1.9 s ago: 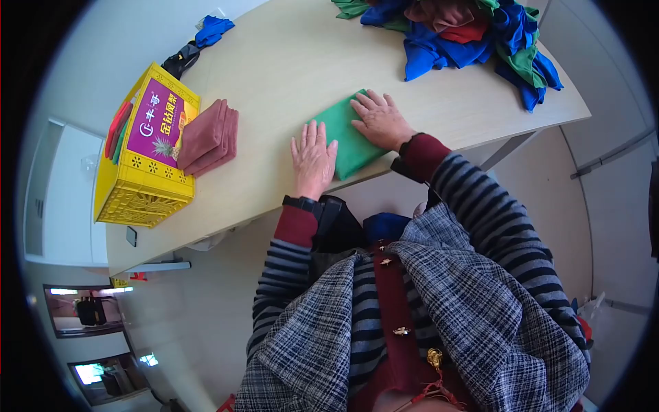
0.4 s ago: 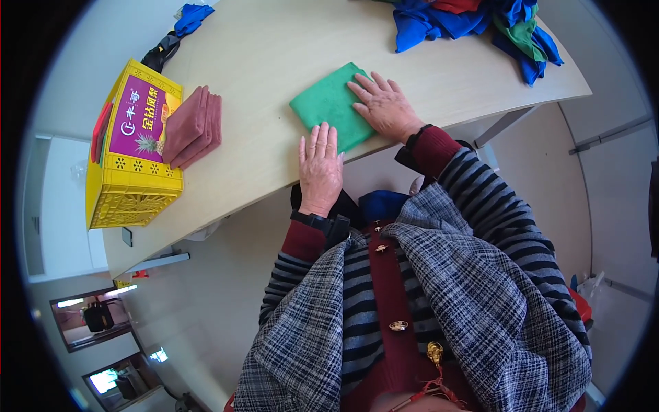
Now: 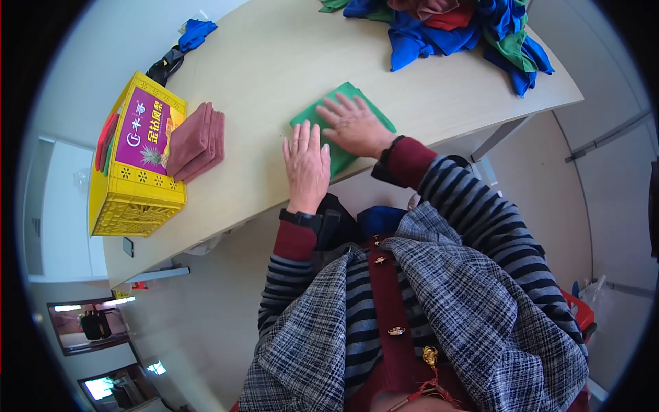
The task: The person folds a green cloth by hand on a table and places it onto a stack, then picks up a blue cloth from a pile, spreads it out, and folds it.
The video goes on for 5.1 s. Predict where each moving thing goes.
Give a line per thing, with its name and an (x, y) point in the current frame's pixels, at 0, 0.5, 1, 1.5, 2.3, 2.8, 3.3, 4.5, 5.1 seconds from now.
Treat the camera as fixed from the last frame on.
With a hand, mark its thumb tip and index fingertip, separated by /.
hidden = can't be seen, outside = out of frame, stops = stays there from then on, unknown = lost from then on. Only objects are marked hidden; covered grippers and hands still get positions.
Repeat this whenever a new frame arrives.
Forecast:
folded green cloth: (341, 129) (338, 129) (345, 131) (351, 129) (351, 129) (351, 129) (351, 129) (280, 188) (186, 139)
left hand: (328, 149)/(317, 127) (323, 139)/(309, 120) (326, 162)/(313, 148) (353, 129)/(337, 107) (352, 127)/(331, 108) (357, 150)/(337, 125) (360, 167)/(341, 137) (258, 199)/(260, 188) (169, 147)/(171, 142)
right hand: (331, 130)/(325, 108) (353, 121)/(352, 98) (350, 115)/(351, 100) (350, 130)/(350, 104) (342, 135)/(341, 109) (346, 139)/(347, 112) (350, 141)/(348, 114) (351, 144)/(350, 119) (355, 147)/(352, 124)

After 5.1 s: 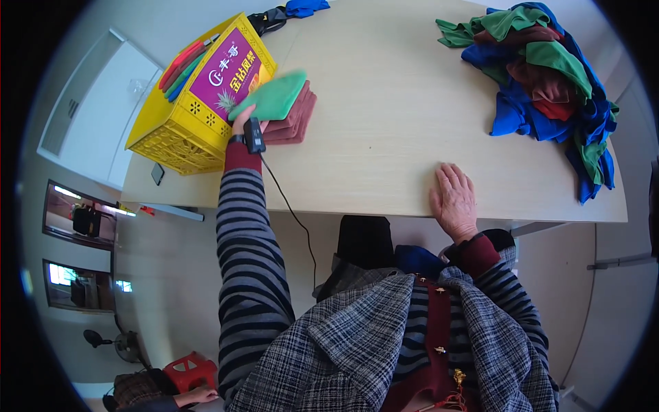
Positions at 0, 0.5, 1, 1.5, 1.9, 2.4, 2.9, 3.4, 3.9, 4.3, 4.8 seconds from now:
folded green cloth: (270, 99) (254, 104) (265, 102) stops
green cloth: (559, 62) (559, 62) (559, 62) (571, 68) (583, 62) (478, 142) (396, 144) (386, 87) (334, 117) (320, 141) (310, 143)
left hand: (253, 100)/(256, 95) (235, 120)/(245, 121) (353, 176)/(351, 179) (354, 178)/(352, 179) (358, 175)/(355, 177) (401, 175)/(393, 155) (329, 88)/(332, 75) outside (192, 33)/(198, 26) (195, 28)/(202, 33) (176, 61)/(181, 53)
right hand: (436, 190)/(442, 168) (428, 191)/(432, 175) (591, 102)/(592, 101) (592, 85)/(595, 79) (592, 47)/(587, 41) (410, 162)/(407, 160) (435, 184)/(431, 175) (485, 137)/(486, 129) (506, 157)/(510, 155) (421, 159)/(423, 148) (421, 149)/(422, 147)

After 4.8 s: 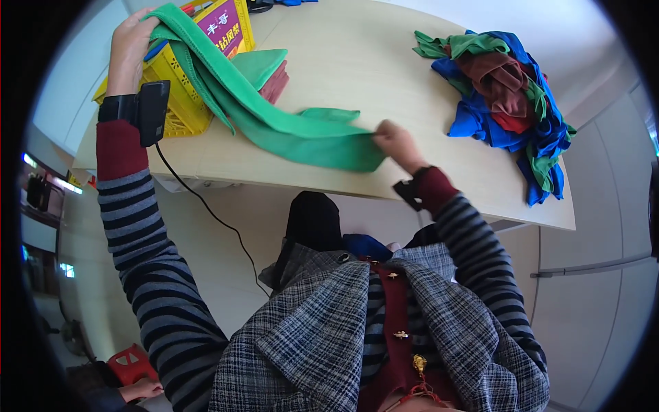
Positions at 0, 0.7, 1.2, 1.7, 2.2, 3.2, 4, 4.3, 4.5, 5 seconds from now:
green cloth: (268, 118) (357, 87) (370, 77) (366, 89) (368, 111) (375, 120) (400, 91) (429, 96) (415, 93) (416, 72)
left hand: (157, 12)/(163, 6) (193, 28)/(196, 23) (205, 3)/(204, 1) (207, 108)/(211, 102) (227, 113)/(233, 108) (368, 95)/(378, 82) (344, 195)/(337, 185) (282, 115)/(270, 110) (243, 63)/(238, 51) (233, 14)/outside
right hand: (377, 137)/(378, 135) (541, 114)/(541, 115) (558, 99)/(551, 97) (514, 148)/(509, 147) (501, 148)/(498, 146) (378, 103)/(368, 86) (443, 33)/(442, 25) (508, 35)/(501, 29) (536, 47)/(527, 41) (552, 59)/(545, 54)

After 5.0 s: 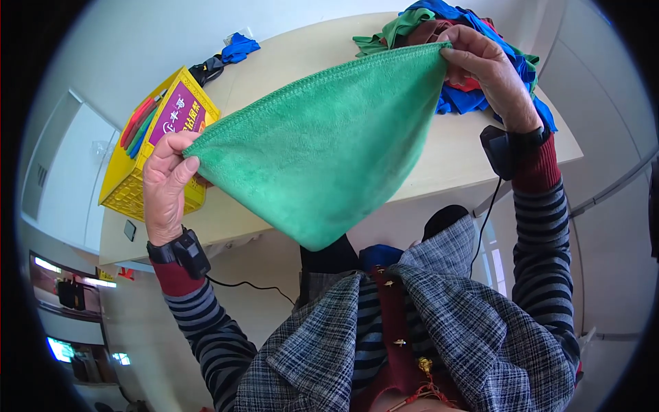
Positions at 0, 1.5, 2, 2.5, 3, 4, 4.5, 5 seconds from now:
green cloth: (329, 144) (339, 159) (336, 154) (342, 155) (338, 160) (334, 163) (327, 166) (312, 163)
left hand: (196, 160)/(192, 147) (188, 212)/(183, 205) (347, 214)/(344, 207) (311, 206)/(307, 203) (309, 218)/(305, 215) (309, 226)/(305, 224) (289, 221)/(286, 218) (251, 195)/(252, 191)
right hand: (449, 49)/(441, 48) (395, 195)/(394, 192) (355, 208)/(353, 201) (397, 179)/(396, 176) (403, 153)/(408, 149) (410, 149)/(411, 148) (404, 146)/(405, 146) (406, 121)/(398, 117)

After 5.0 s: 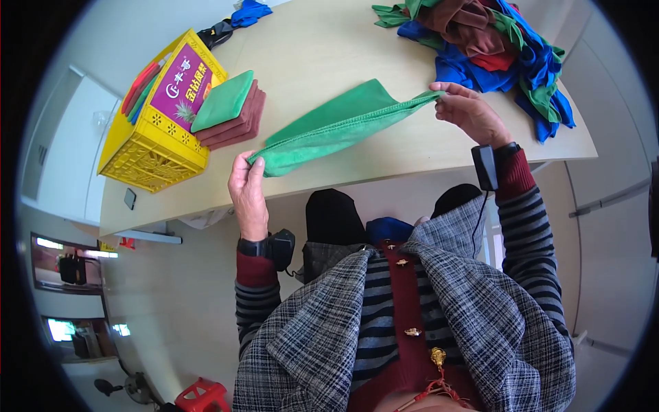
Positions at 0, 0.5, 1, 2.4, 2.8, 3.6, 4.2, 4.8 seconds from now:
green cloth: (335, 126) (334, 115) (362, 114) (370, 132) (364, 130) stops
left hand: (259, 159)/(261, 154) (230, 143)/(234, 136) (239, 68)/(245, 65) (302, 190)/(303, 185) (340, 155)/(337, 134) (336, 136)/(326, 113) (333, 115)/(323, 94) (328, 102)/(315, 88)
right hand: (443, 92)/(433, 87) (449, 77)/(446, 72) (469, 27)/(463, 27) (450, 159)/(448, 154) (365, 148)/(369, 126) (362, 125)/(368, 103) (372, 99)/(377, 79) (389, 85)/(397, 71)

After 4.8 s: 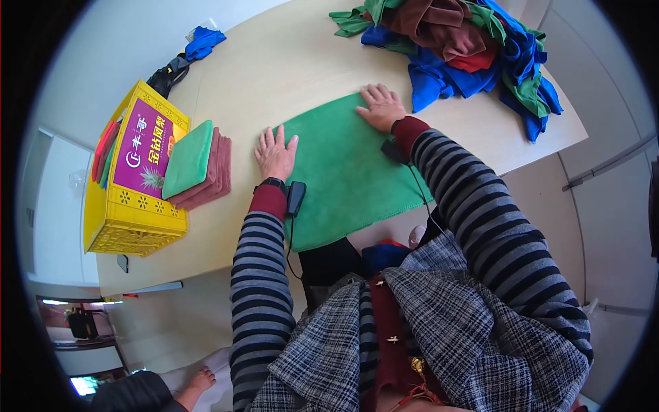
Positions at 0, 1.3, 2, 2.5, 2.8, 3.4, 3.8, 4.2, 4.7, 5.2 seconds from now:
right hand: (357, 109)/(363, 89) (408, 167)/(405, 144) (412, 164)/(409, 141) unknown

